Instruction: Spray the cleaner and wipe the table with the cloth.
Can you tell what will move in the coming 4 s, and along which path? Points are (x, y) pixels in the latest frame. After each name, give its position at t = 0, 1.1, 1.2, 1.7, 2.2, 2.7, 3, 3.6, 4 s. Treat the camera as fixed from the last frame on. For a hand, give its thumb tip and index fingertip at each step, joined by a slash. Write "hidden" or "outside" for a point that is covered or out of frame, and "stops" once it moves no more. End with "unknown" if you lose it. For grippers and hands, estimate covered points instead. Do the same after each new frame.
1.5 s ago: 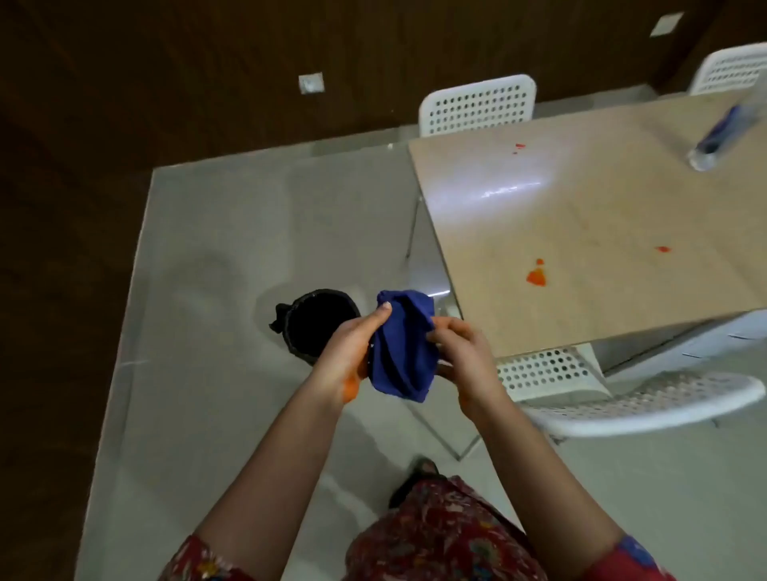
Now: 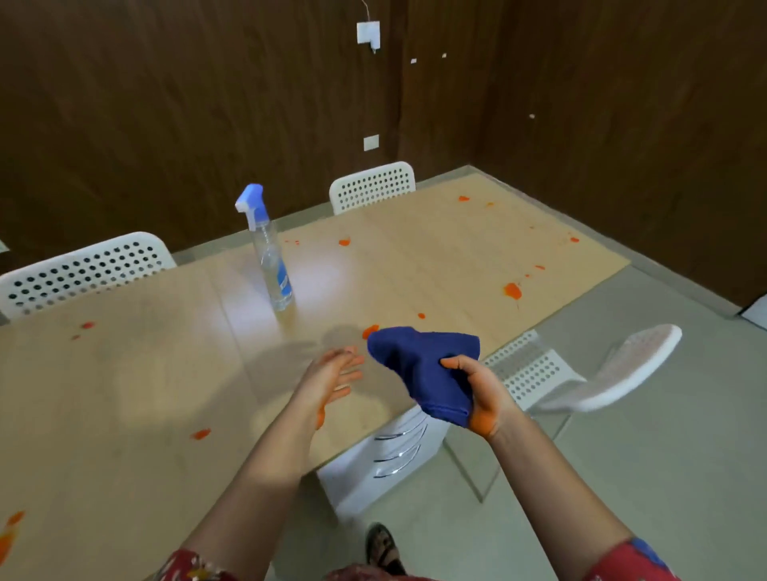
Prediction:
blue cloth: (427, 369) (381, 280) stops
clear spray bottle with blue nozzle: (270, 254) (263, 262) (268, 260) (419, 208) (466, 207) (488, 232) (484, 235) (512, 222) (544, 222)
left hand: (354, 350)/(358, 348) (247, 282)/(243, 279) (247, 278)/(243, 276) (360, 244)/(359, 243) (445, 270)/(411, 250) (455, 281)/(413, 249) stops
right hand: (439, 365)/(429, 363) (275, 249)/(251, 230) (279, 249)/(264, 232) (412, 196)/(410, 176) (460, 169)/(463, 161) (444, 170)/(450, 191) (443, 178)/(451, 194) (486, 161)/(487, 178) (520, 163)/(524, 179)

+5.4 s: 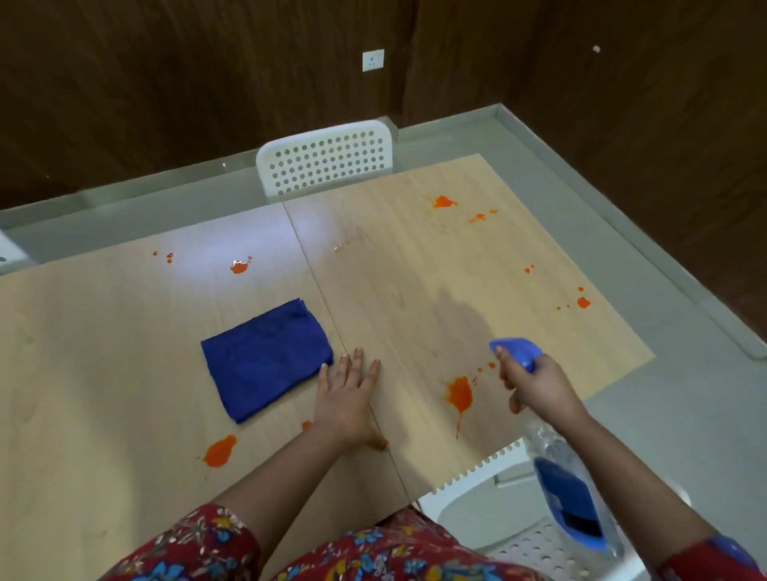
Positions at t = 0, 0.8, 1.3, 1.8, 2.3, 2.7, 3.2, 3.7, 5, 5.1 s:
blue cloth: (266, 358) (266, 358) (266, 358) (266, 358) (266, 358) (271, 331) (372, 284) (371, 237) (355, 214) (391, 202)
clear spray bottle with blue nozzle: (557, 461) (579, 514) (403, 475) (91, 383) (67, 397) (67, 397) (67, 397) (67, 397) hidden hidden
left hand: (390, 438)/(373, 352) (387, 440)/(373, 355) (261, 410)/(252, 379) (37, 456)/(36, 436) (177, 454)/(186, 434) (231, 360)/(228, 340) (293, 314)/(284, 288) (295, 259)/(285, 235) (322, 228)/(316, 213) (343, 219)/(339, 201)
right hand: (497, 348)/(503, 378) (510, 389)/(523, 418) (307, 380)/(316, 390) outside (209, 327)/(232, 302) (293, 307)/(302, 311) (360, 260)/(379, 239) (351, 223)/(356, 207) (334, 206)/(332, 189) (371, 192)/(371, 178)

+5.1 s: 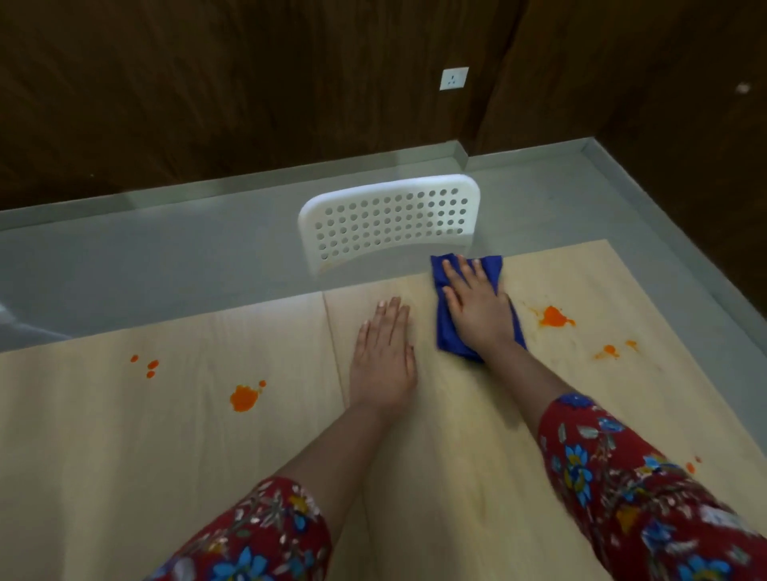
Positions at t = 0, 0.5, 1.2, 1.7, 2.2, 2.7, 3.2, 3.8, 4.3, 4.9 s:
blue cloth: (475, 307) (467, 294) (593, 356) (526, 339) (594, 277) (629, 344) (635, 385) (611, 355) (648, 333) (542, 328)
left hand: (406, 343)/(402, 305) (422, 349)/(419, 309) (433, 352)/(425, 308) (445, 364)/(437, 318) (443, 371)/(446, 330) (445, 368)/(448, 328) (450, 366)/(447, 333) (506, 362)/(503, 324) (504, 356)/(503, 318) (500, 359)/(499, 323)
right hand: (448, 288)/(450, 263) (443, 277)/(444, 251) (575, 328)/(593, 310) (502, 314)/(517, 287) (577, 256)/(594, 243) (618, 316)/(642, 303) (615, 355)/(633, 334) (588, 326)/(594, 303) (625, 306)/(638, 286) (515, 314)/(507, 284)

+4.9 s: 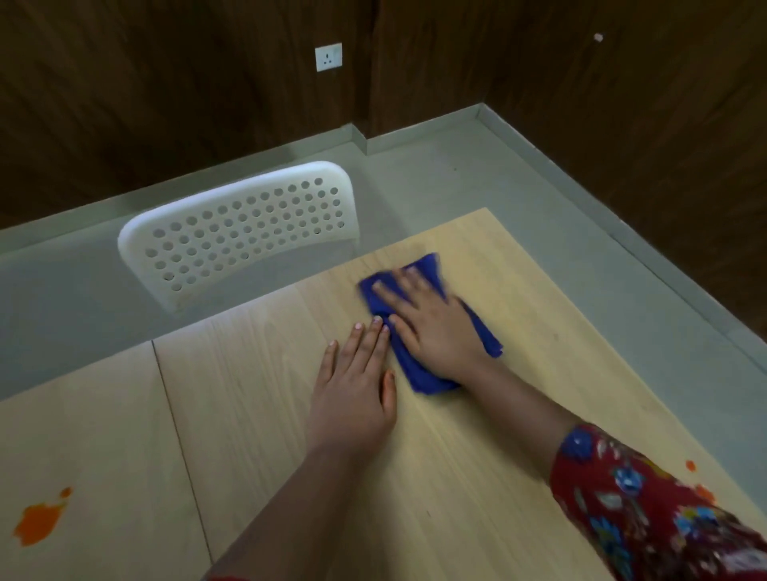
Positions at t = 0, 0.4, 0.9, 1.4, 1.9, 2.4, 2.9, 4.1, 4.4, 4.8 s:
blue cloth: (427, 323) (416, 275) (541, 319) (437, 350) (487, 357) outside (682, 511) (692, 493) outside outside
left hand: (386, 371)/(382, 327) (388, 371)/(384, 326) (388, 372)/(383, 326) (387, 372)/(384, 325) (410, 400)/(414, 351) (454, 502)/(455, 439) (455, 504)/(458, 440) (454, 504)/(458, 438) (456, 510)/(459, 444) outside/(426, 531)
right hand: (397, 313)/(387, 279) (380, 265)/(383, 235) (518, 293)/(542, 273) (405, 329)/(415, 292) (454, 337)/(466, 301) (759, 541)/outside (656, 475)/(684, 446) (665, 454)/(678, 419) outside/(619, 514) outside

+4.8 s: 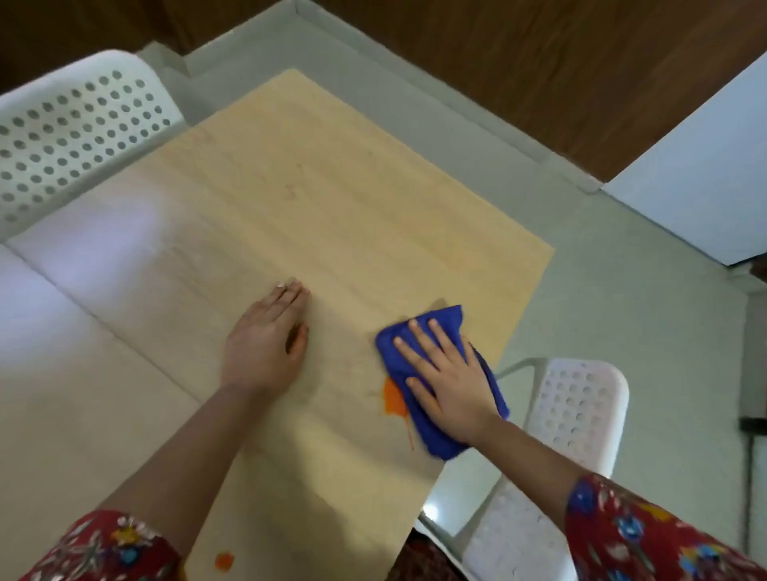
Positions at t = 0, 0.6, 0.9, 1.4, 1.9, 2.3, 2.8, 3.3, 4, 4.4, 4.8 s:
blue cloth: (439, 379) (435, 382) (337, 416) (336, 429) (359, 312) (335, 259) (214, 341) (204, 291) (188, 297) (162, 212) (167, 184)
left hand: (302, 323)/(304, 293) (197, 362)/(185, 323) (194, 362)/(184, 322) (194, 363)/(183, 322) (169, 358)/(140, 325) (139, 362)/(109, 335) (130, 366)/(100, 338) (137, 361)/(108, 331) (134, 363)/(88, 335) (150, 364)/(102, 340) (141, 354)/(110, 335)
right hand: (410, 375)/(400, 337) (406, 382)/(396, 343) (306, 420)/(292, 379) (303, 431)/(293, 386) (325, 299)/(334, 265) (301, 249)/(307, 217) (188, 315)/(184, 281) (177, 240)/(162, 236) (177, 290)/(147, 263) (136, 203)/(127, 166) (142, 173)/(130, 152)

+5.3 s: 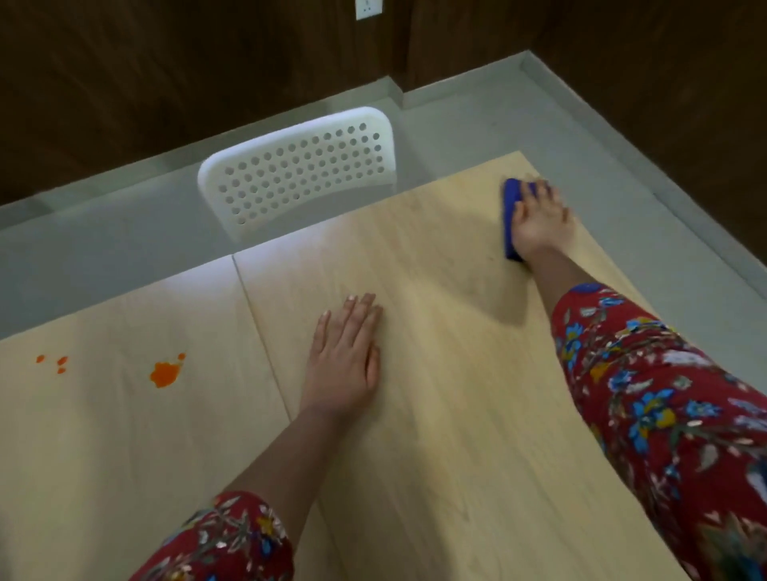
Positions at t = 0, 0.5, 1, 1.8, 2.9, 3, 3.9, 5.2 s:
blue cloth: (527, 218) (414, 281) (506, 293) (480, 419) (521, 569) outside (357, 324) outside
left hand: (372, 346)/(373, 309) (363, 340)/(355, 297) (375, 342)/(371, 300) (389, 390)/(385, 341) (396, 538)/(366, 435) (352, 517)/(312, 428) (314, 546)/(269, 424) outside/(296, 557)
right hand: (519, 205)/(526, 185) (403, 275)/(397, 245) (498, 278)/(505, 246) (473, 423)/(456, 382) (503, 576)/(505, 512) outside/(429, 550) (339, 331)/(326, 295) outside/(512, 542)

